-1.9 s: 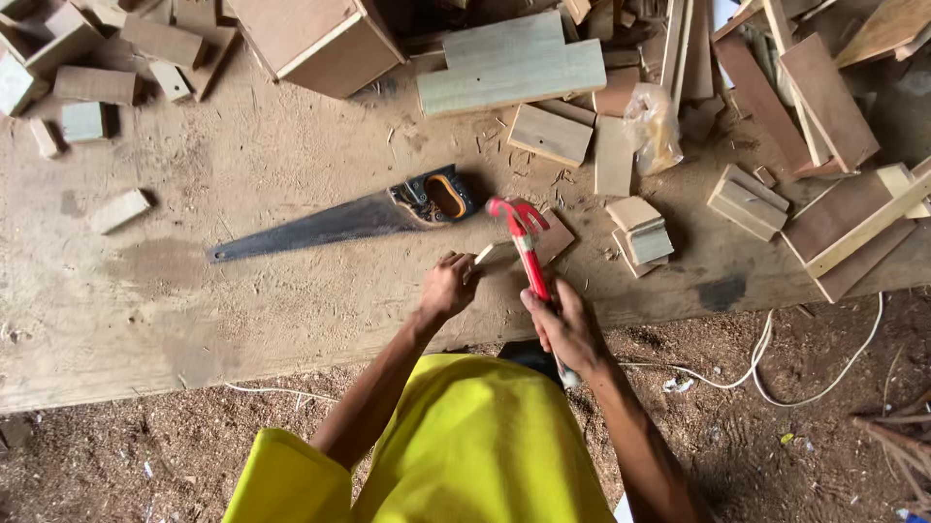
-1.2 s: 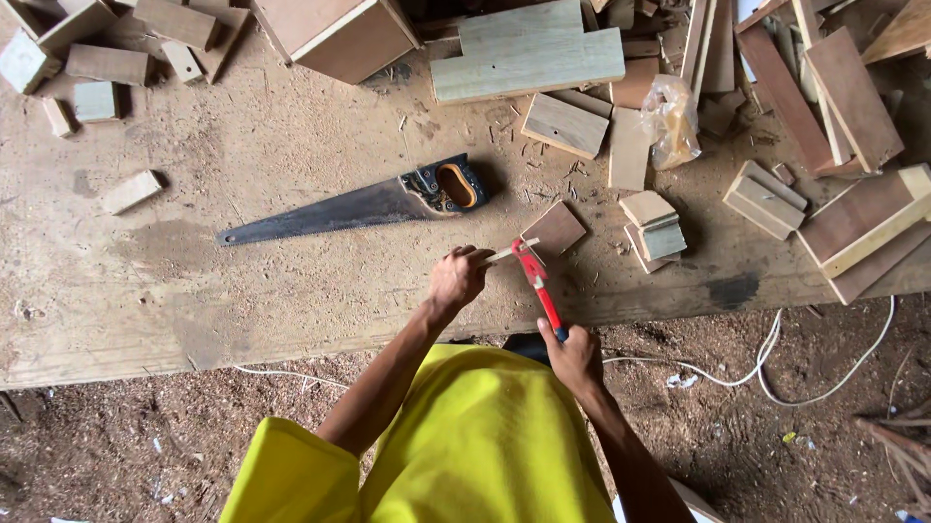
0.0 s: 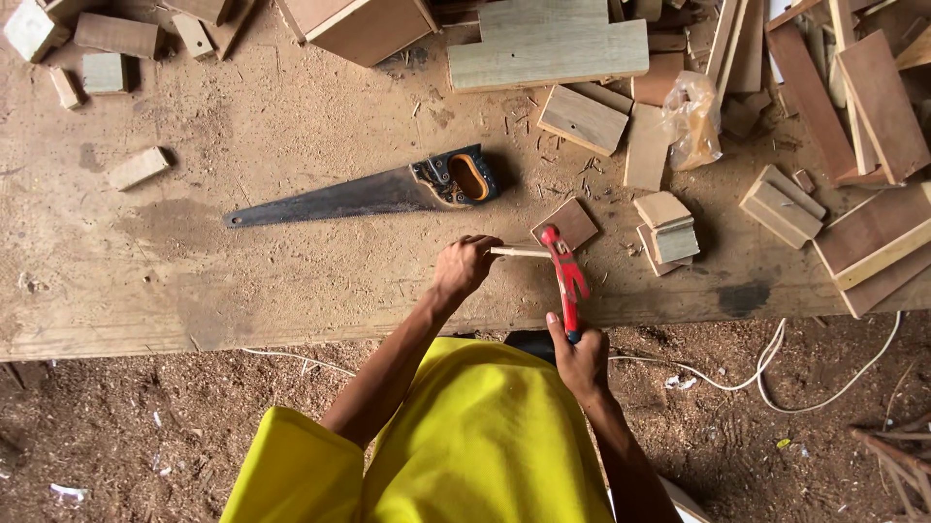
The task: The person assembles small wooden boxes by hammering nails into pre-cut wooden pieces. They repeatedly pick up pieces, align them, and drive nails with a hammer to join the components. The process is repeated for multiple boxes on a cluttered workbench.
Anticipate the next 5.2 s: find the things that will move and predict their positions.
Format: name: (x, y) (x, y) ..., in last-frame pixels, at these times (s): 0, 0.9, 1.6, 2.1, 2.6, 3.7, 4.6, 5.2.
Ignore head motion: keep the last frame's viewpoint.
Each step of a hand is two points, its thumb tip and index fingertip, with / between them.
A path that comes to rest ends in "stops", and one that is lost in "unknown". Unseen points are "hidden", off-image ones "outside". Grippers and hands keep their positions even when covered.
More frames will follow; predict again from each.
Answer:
red claw hammer: (569, 302) (552, 285) (557, 274) (562, 315) (552, 325) (565, 335) (552, 316) (545, 310)
larger pinkish plywood square: (519, 253) (522, 238) (506, 229) (511, 241) (518, 248) (490, 237) stops
small brown plywood rectangle: (569, 227) (569, 227) (569, 227) (569, 227) (569, 227) (572, 222) (507, 249) (503, 252)
left hand: (499, 248)/(502, 241) (497, 245)/(500, 241) (483, 243)/(499, 229) (496, 271)/(501, 255) (497, 275)/(503, 258) (556, 252)/(548, 214) (499, 283)/(484, 229) (506, 282)/(490, 231)
right hand: (551, 318)/(563, 346) (543, 309)/(560, 332) (551, 308)/(571, 329) (557, 337)/(573, 352) (558, 350)/(568, 351) (556, 357)/(563, 371) (542, 336)/(553, 355) (538, 339)/(552, 353)

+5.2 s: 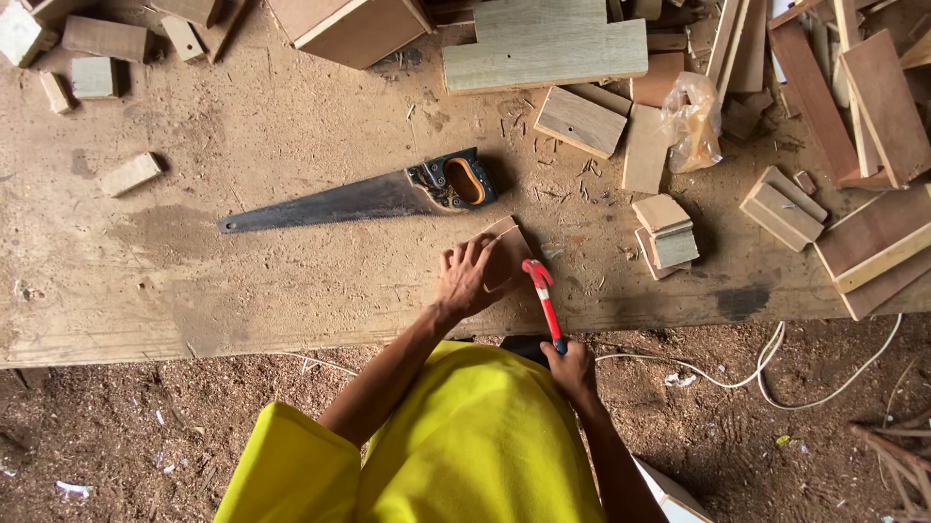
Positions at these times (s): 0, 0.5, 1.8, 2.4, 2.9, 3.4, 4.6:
red claw hammer: (550, 315) (576, 322) (637, 290) (650, 268) stops
larger pinkish plywood square: (490, 232) (490, 232) (490, 232) (490, 232) (479, 250) (496, 239) (497, 231)
small brown plywood rectangle: (506, 257) (530, 254) (552, 236) stops
small pale green wood square: (673, 247) (673, 247) (673, 247) (683, 257) (656, 250) (554, 238) (522, 240)
left hand: (509, 289)/(493, 237) (530, 285)/(515, 243) (622, 264)/(615, 258) (537, 325)/(527, 320) (514, 282)/(483, 244) (511, 275)/(507, 208) (500, 283)/(493, 221)
right hand: (543, 345)/(557, 359) (558, 351)/(569, 369) (646, 298)/(655, 298) (647, 263)/(686, 229) (643, 265)/(649, 239) (557, 248)/(546, 249) (498, 267)/(541, 216)

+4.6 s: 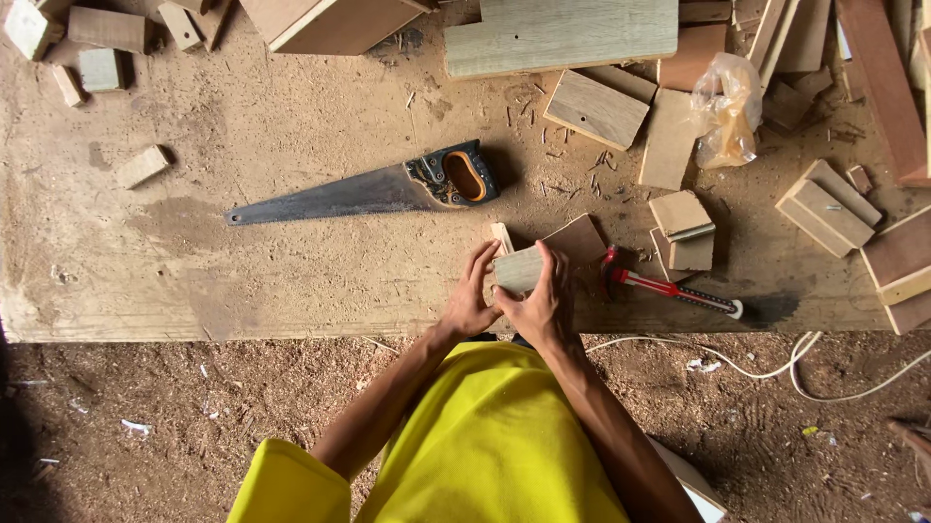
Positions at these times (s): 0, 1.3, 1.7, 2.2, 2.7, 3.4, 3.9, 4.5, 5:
larger pinkish plywood square: (503, 244) (501, 239) (495, 232) (499, 225) (503, 218) (508, 221) stops
left hand: (502, 303)/(495, 240) (511, 264)/(506, 266) (507, 261)/(501, 265) (510, 254)/(503, 262) (510, 250)/(505, 258) (515, 250)/(510, 258) (512, 250)/(507, 259) (511, 253)/(505, 258) (515, 257)/(511, 264)
right hand: (498, 288)/(543, 240) (573, 193)/(580, 198) (584, 184)/(594, 180) (578, 190)/(583, 187) (562, 137)/(574, 141) (553, 180)/(551, 169) (535, 210)/(528, 203) (543, 195)/(543, 187) (554, 165)/(556, 155)

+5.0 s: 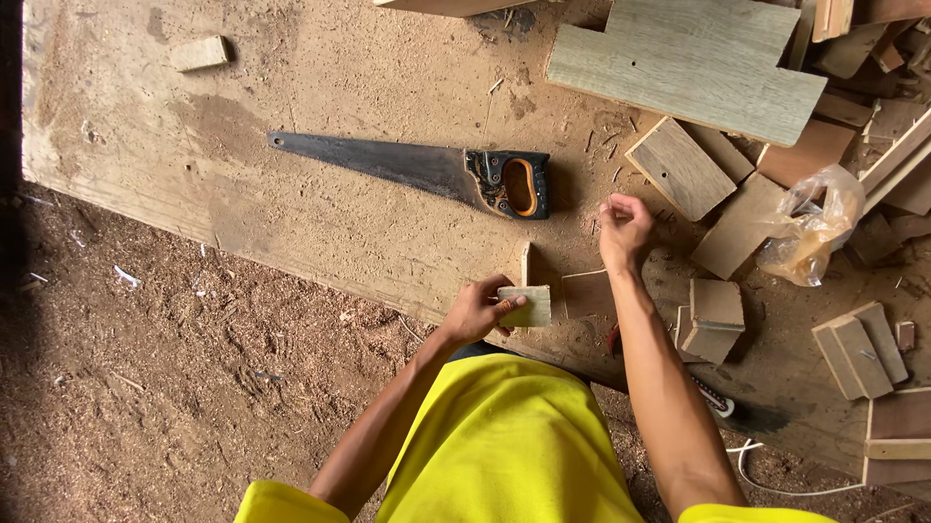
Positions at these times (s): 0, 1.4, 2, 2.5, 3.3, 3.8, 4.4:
red claw hammer: (692, 379) (643, 376) (637, 378) (647, 399) (764, 460) (758, 461) (759, 493)
larger pinkish plywood square: (527, 267) (555, 289) stops
small pale green wood square: (524, 305) (541, 304) (544, 299) (564, 329) stops
tan board with a raised wooden strip: (860, 352) (860, 352) (860, 352) (860, 352) (860, 352) (802, 378) (786, 390)
left hand: (524, 297)/(519, 298) (523, 307)/(519, 272) (528, 309)/(527, 278) (621, 340)/(626, 330) (750, 412)/(769, 364) (757, 352)/(748, 346) (738, 363)/(729, 359)
right hand: (606, 207)/(612, 198) (626, 378)/(641, 364) (630, 383)/(646, 378) (626, 402)/(618, 411) (673, 432)/(671, 434) (657, 426)/(656, 427) (649, 441)/(649, 442)

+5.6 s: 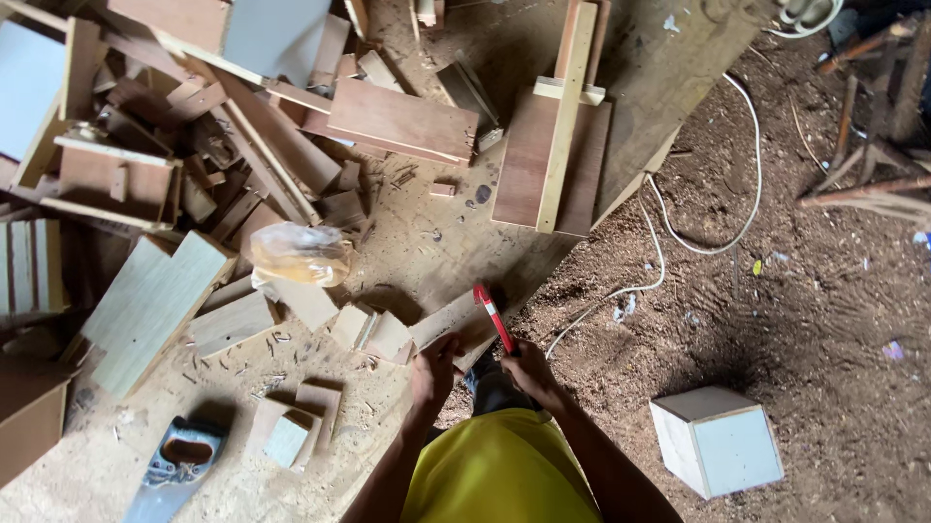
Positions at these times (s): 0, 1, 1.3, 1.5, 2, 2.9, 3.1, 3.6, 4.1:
red claw hammer: (500, 328) (392, 441) (388, 459) (385, 460) (361, 466) (318, 467) (314, 462) (313, 459) (323, 444)
tan board with a raised wooden strip: (454, 324) (295, 490) (295, 504) (283, 465) (264, 459) stops
left hand: (454, 343)/(456, 335) (325, 479)/(331, 466) (324, 490)/(332, 477) (309, 455)/(316, 443) (303, 459)/(265, 425) (314, 459)/(271, 421) (312, 452)/(275, 418) (319, 455)/(283, 419) (315, 455)/(285, 419)
right hand: (504, 359)/(505, 363) (399, 478)/(401, 477) (390, 495)/(392, 493) (387, 499)/(388, 497) (367, 501)/(373, 501) (332, 489)/(341, 464) (325, 489)/(337, 471) (332, 485)/(338, 471) (341, 473)/(350, 452)

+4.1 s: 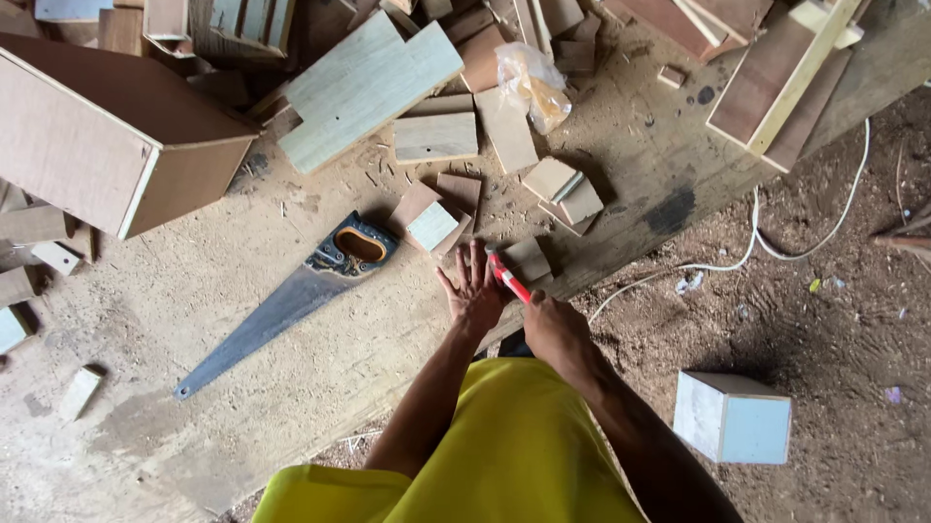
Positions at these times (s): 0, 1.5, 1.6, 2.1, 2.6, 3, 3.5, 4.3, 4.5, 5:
red claw hammer: (518, 288) (543, 299) (543, 295) (525, 293) (525, 292) (524, 291) (524, 304) (516, 283) stops
right hand: (535, 318)/(543, 304) (570, 298)/(578, 296) (567, 303)/(575, 302) (542, 313)/(556, 306) (543, 316)/(549, 304) (547, 322)/(552, 315) (532, 334)/(541, 328) (533, 312)/(541, 308) (535, 312)/(541, 316) (528, 313)/(534, 303)

